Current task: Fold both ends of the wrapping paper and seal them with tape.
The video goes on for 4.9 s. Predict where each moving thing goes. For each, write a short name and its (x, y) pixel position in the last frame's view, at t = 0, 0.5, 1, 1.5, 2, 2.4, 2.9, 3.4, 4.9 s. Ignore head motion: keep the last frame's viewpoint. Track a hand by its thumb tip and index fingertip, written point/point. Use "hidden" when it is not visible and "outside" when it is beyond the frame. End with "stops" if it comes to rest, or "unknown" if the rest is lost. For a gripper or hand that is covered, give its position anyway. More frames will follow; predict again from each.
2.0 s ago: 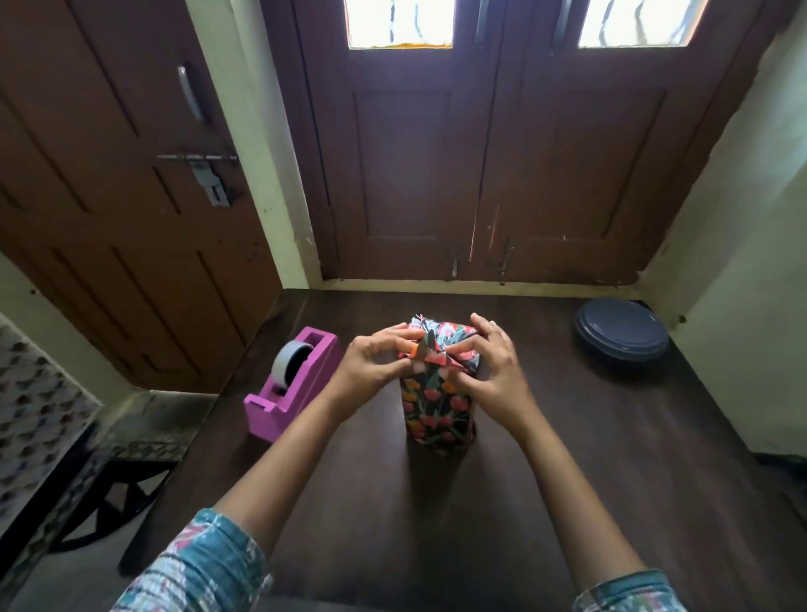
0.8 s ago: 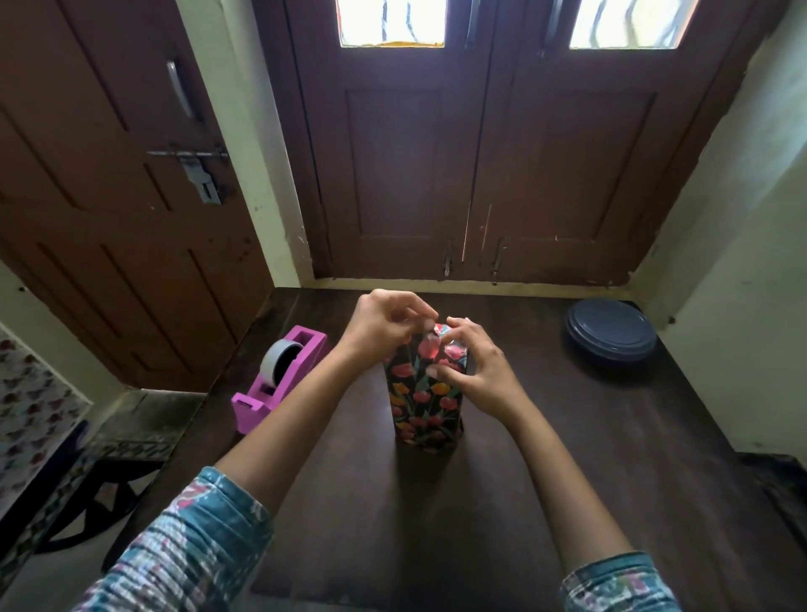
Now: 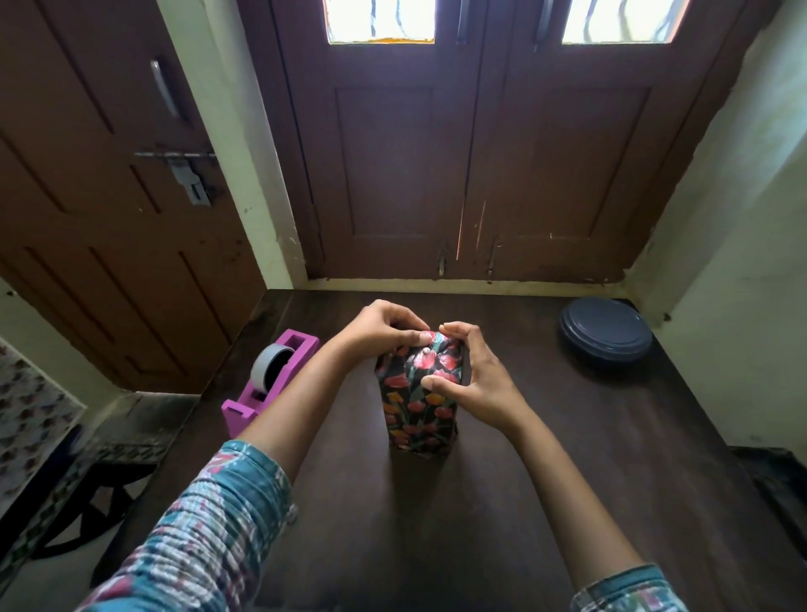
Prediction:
left hand: (431, 335)/(431, 331) (424, 332)/(429, 331) (428, 331)/(429, 332) (421, 317)/(422, 315) (406, 338)/(413, 326) (404, 339)/(411, 327) (401, 338)/(410, 325) (406, 342)/(411, 322) (237, 386)/(236, 394)
right hand: (422, 378)/(444, 325) (424, 343)/(431, 336) (453, 322)/(466, 329) (511, 345)/(496, 340) (503, 347)/(489, 338) (455, 333)/(465, 314) (403, 371)/(445, 321) (401, 365)/(436, 317) (403, 360)/(439, 332)

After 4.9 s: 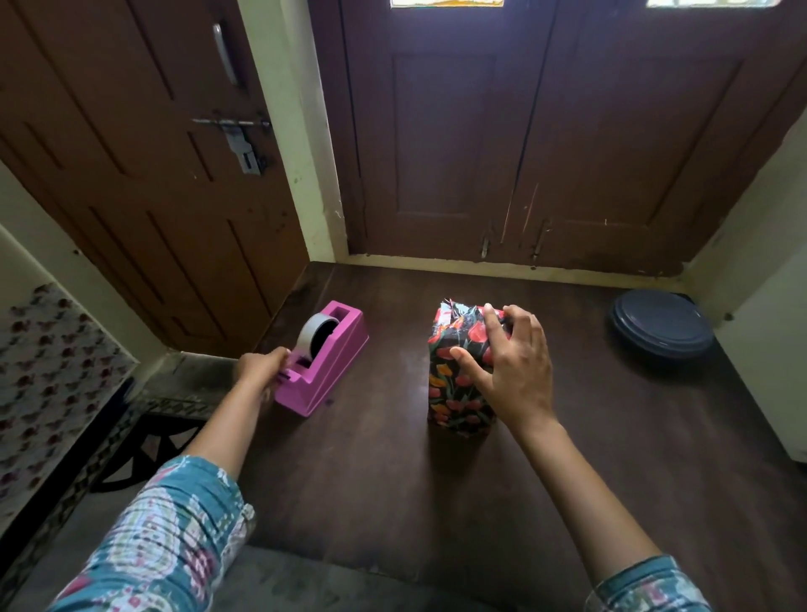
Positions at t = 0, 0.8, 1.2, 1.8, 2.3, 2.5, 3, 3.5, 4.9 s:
box wrapped in floral paper: (460, 368) (461, 366) (461, 365) (459, 363) (460, 369) (464, 366) (462, 367) (465, 365) (473, 384)
strip of clear tape: hidden (285, 353) (282, 378) (368, 344) (467, 306) (482, 298) hidden hidden hidden
left hand: (285, 351)/(284, 359) (275, 352)/(277, 360) (281, 382)/(272, 387) (256, 436)/(250, 439) (483, 302)/(482, 266) (488, 306)/(488, 272) (484, 318)/(465, 263) (468, 297)/(465, 281) (465, 369)/(466, 349)
right hand: (457, 337)/(491, 312) (452, 333)/(507, 319) (451, 335)/(506, 319) (453, 333)/(508, 313) (451, 337)/(507, 313) (451, 338)/(507, 315) (452, 342)/(505, 322) (455, 336)/(510, 307) (511, 345)/(489, 357)

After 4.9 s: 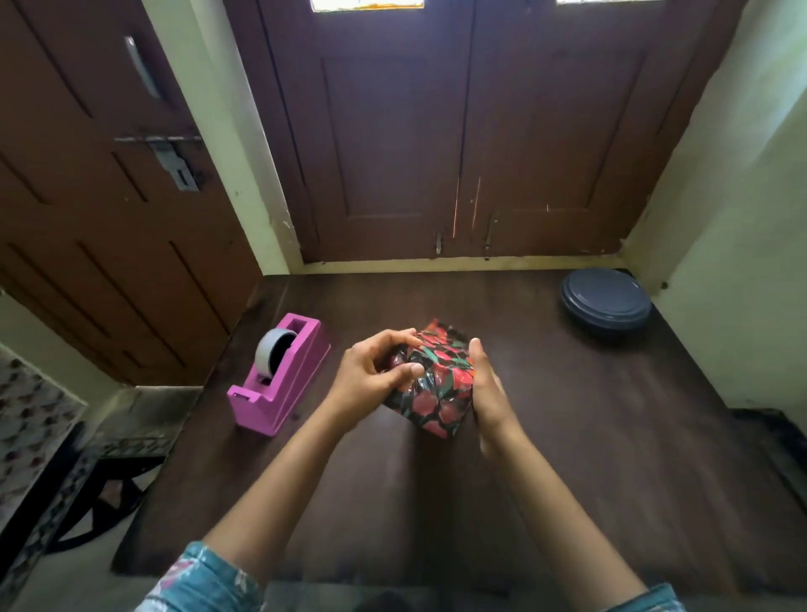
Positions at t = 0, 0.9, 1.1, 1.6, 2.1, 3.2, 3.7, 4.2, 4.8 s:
box wrapped in floral paper: (432, 379) (427, 389) (431, 383) (435, 350) (431, 357) (429, 364) (428, 367) (432, 367) (436, 362)
left hand: (421, 366)/(421, 345) (414, 350)/(410, 360) (421, 351)/(418, 350) (407, 355)/(403, 332) (415, 358)/(407, 290) (411, 363)/(411, 301) (406, 370)/(406, 304) (408, 374)/(409, 305) (410, 374)/(414, 297)
right hand: (464, 335)/(447, 350) (438, 360)/(445, 364) (440, 367)/(451, 359) (453, 345)/(465, 319) (448, 337)/(480, 297) (440, 324)/(446, 327) (415, 308)/(421, 308) (424, 301)/(436, 289) (419, 290)/(416, 283)

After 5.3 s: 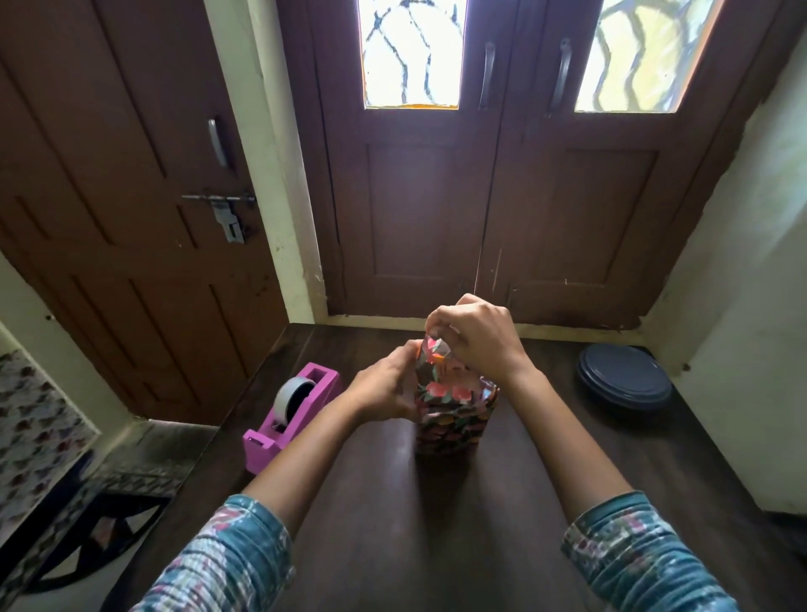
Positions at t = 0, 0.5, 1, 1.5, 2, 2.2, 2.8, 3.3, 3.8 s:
box wrapped in floral paper: (453, 401) (438, 398) (442, 394) (445, 394) (450, 397) (467, 403) (434, 394) (444, 396) (442, 403)
left hand: (428, 413)/(431, 348) (409, 410)/(415, 354) (410, 408)/(412, 344) (413, 404)/(412, 343) (416, 413)/(421, 366) (429, 426)/(432, 381) (402, 404)/(413, 348) (411, 416)/(415, 350) (419, 409)/(422, 348)
right hand: (437, 330)/(430, 331) (460, 346)/(453, 342) (464, 347)/(484, 350) (481, 292)/(507, 317) (482, 324)/(484, 338) (481, 328)/(479, 342) (462, 333)/(485, 312) (459, 301)/(453, 299) (434, 368)/(435, 360)

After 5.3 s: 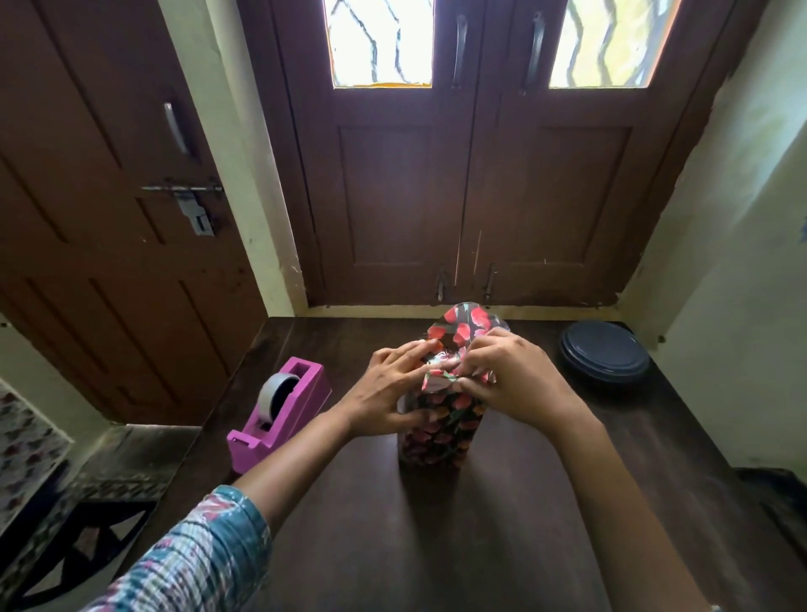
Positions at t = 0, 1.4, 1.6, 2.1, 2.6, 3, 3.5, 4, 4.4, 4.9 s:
left hand: (434, 411)/(451, 349) (435, 412)/(449, 365) (434, 411)/(450, 366) (426, 412)/(448, 358) (433, 416)/(460, 356) (445, 410)/(457, 383) (432, 411)/(448, 365) (428, 407)/(461, 352) (440, 403)/(465, 358) (426, 406)/(452, 362)
right hand: (455, 377)/(455, 371) (470, 311)/(462, 312) (463, 309)/(458, 309) (425, 363)/(435, 361) (461, 358)/(461, 347) (477, 330)/(466, 318) (448, 386)/(441, 372) (456, 390)/(451, 384) (459, 356)/(468, 375) (445, 381)/(446, 346)

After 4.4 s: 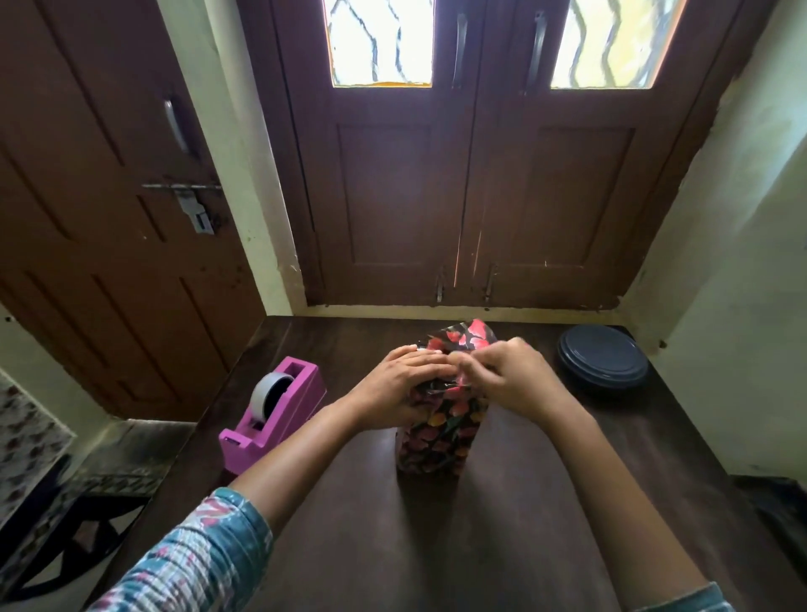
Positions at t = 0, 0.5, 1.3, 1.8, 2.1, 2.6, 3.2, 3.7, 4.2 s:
box wrapped in floral paper: (441, 404) (435, 405) (424, 409) (423, 410) (420, 411) (421, 411) (419, 411) (421, 413) (425, 416)
strip of clear tape: hidden hidden hidden (247, 419) (238, 409) (233, 411) (228, 442) (228, 441) hidden
left hand: (430, 406)/(457, 361) (417, 409)/(444, 365) (239, 413)/(235, 424) (241, 410)/(243, 418) (231, 407)/(236, 412) (224, 412)/(226, 412) (228, 446)/(221, 455) (219, 447)/(199, 446) (212, 448)/(194, 449)
right hand: (449, 360)/(458, 379) (436, 384)/(438, 349) (422, 389)/(427, 354) (421, 391)/(427, 356) (420, 390)/(426, 356) (422, 391)/(429, 357) stops

